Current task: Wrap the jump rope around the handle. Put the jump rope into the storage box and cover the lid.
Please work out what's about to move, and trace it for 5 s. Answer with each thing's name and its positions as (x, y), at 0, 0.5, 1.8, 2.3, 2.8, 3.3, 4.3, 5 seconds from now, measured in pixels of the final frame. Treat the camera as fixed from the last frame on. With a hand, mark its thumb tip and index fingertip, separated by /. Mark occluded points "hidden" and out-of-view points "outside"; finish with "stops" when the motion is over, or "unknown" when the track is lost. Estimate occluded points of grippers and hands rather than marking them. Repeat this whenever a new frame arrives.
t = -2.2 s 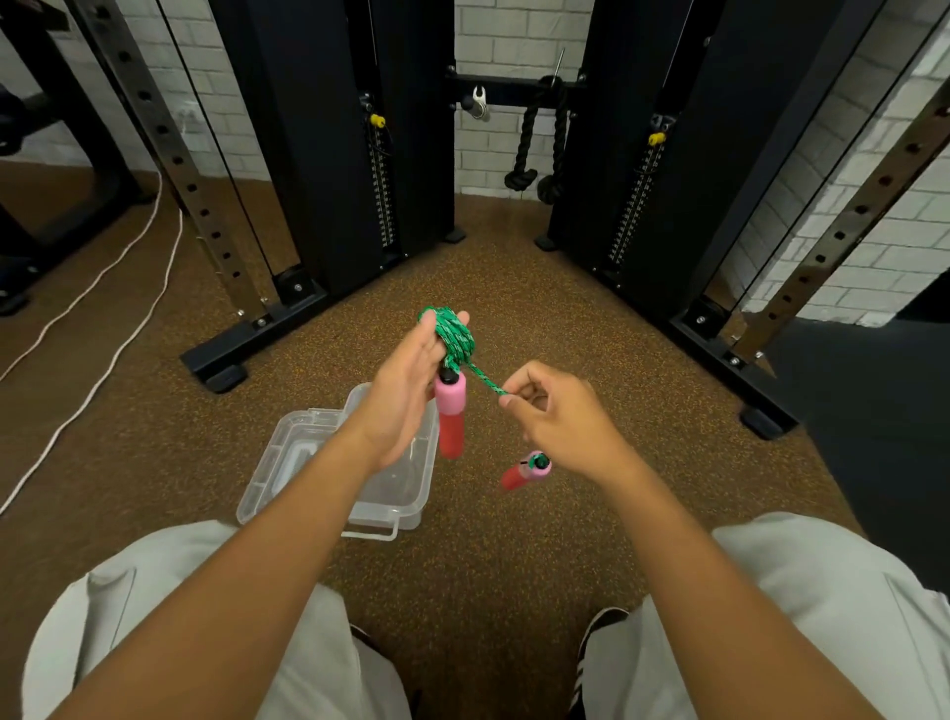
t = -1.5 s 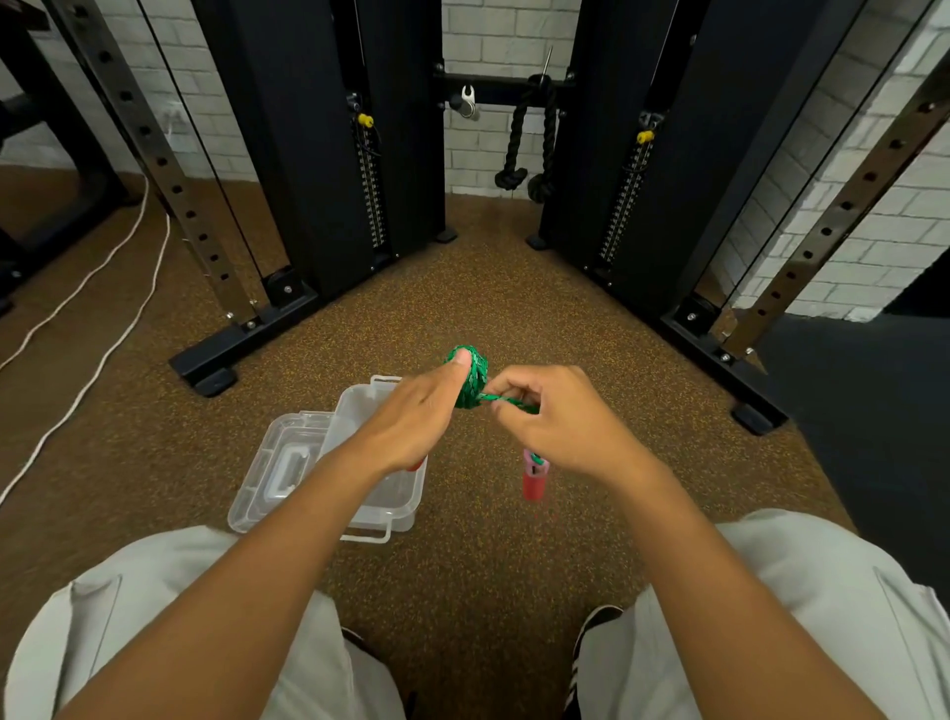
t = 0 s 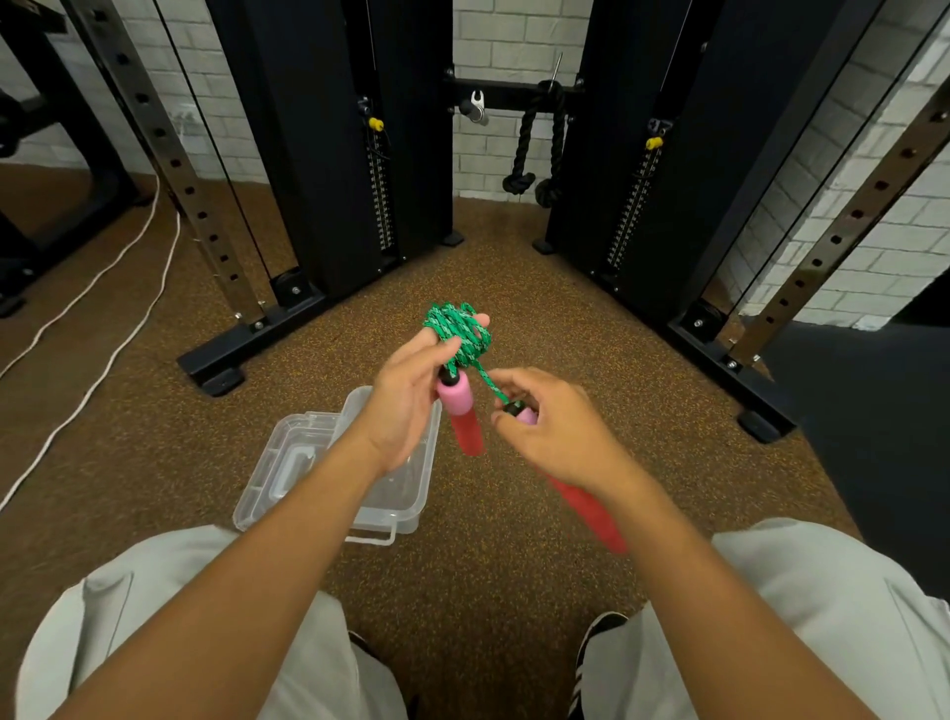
green jump rope with red and pink handles: (469, 379) (498, 401) (482, 437) (450, 427) (430, 428) (394, 431) (381, 458) (384, 459)
left hand: (462, 344)/(477, 354) (494, 417)/(495, 401) (485, 426)/(488, 406) (443, 385)/(448, 373) (427, 385)/(431, 374) (394, 397)/(395, 383) (383, 434)/(386, 438) (373, 432)/(379, 424)
right hand: (494, 414)/(484, 372) (509, 444)/(488, 387) (488, 434)/(486, 403) (457, 436)/(444, 440) (418, 483)/(406, 477) (375, 477)/(374, 467) (359, 486)/(365, 481) (388, 481)/(408, 468)

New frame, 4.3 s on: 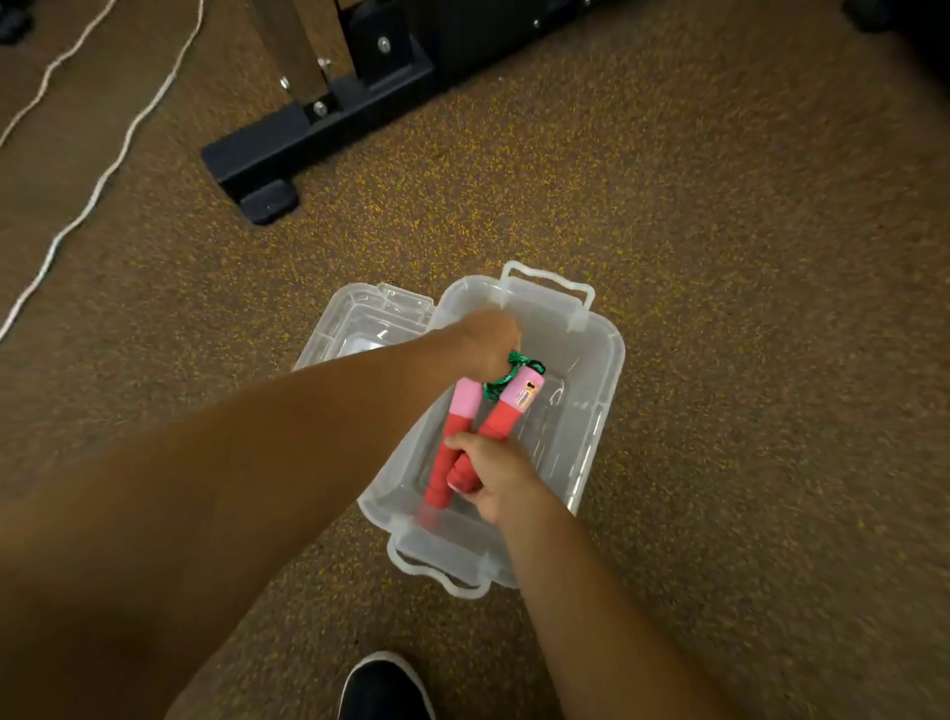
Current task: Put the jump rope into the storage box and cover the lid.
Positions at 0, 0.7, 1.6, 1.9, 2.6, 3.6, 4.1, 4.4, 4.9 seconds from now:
clear plastic box lid: (364, 349) (364, 349) (364, 349) (364, 349) (352, 387) (438, 385) (500, 422) (495, 421) (488, 425)
left hand: (496, 362)/(499, 365) (480, 364)/(493, 347) (417, 411)/(413, 366) (353, 399)/(345, 373) (284, 424)/(281, 417) (302, 365)/(286, 329) (409, 407)/(398, 369) (407, 413)/(406, 387) (448, 337)/(418, 280)
right hand: (443, 449)/(455, 448) (490, 449)/(525, 426) (468, 435)/(488, 403) (422, 351)/(424, 316) (382, 370)/(382, 339) (496, 385)/(510, 352) (578, 425)/(619, 399) (576, 423)/(618, 396) (583, 387)/(648, 346)

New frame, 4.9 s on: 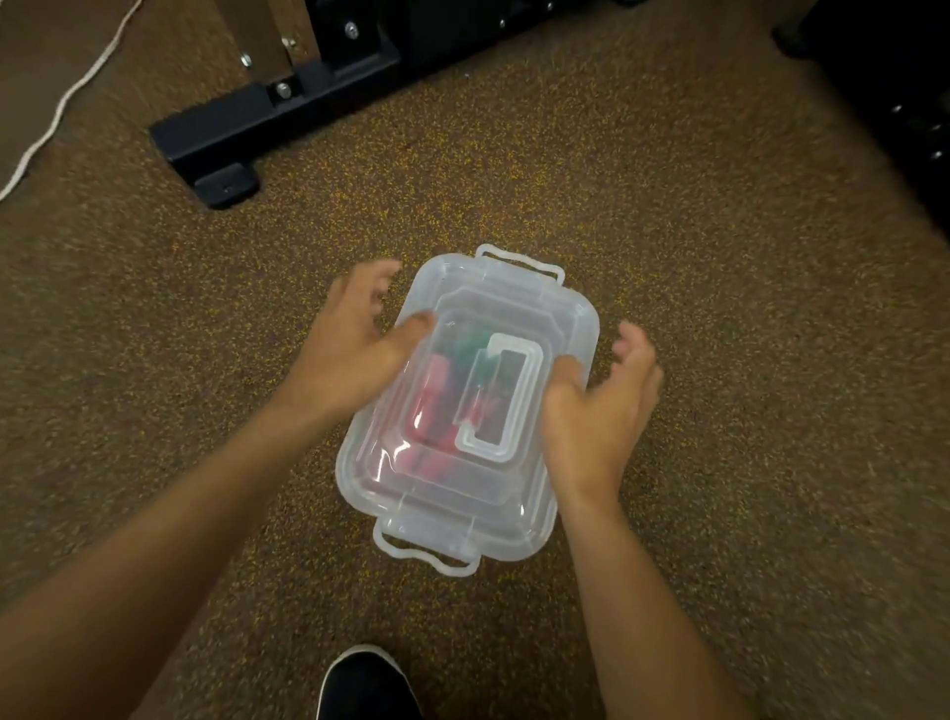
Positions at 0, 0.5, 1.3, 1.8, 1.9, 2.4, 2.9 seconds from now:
clear plastic box lid: (469, 404) (470, 409) (467, 411) (486, 378) (485, 390) (479, 403) (479, 406)
left hand: (431, 313)/(399, 257) (509, 288)/(486, 228) (503, 290)/(488, 254) (435, 475)/(436, 380) (414, 535)/(423, 421) (392, 560)/(418, 457) (384, 532)/(398, 475)
right hand: (565, 361)/(624, 322) (547, 281)/(577, 247) (537, 286)/(553, 244) (472, 482)/(492, 409) (450, 555)/(482, 457) (461, 574)/(480, 496) (478, 552)/(484, 503)

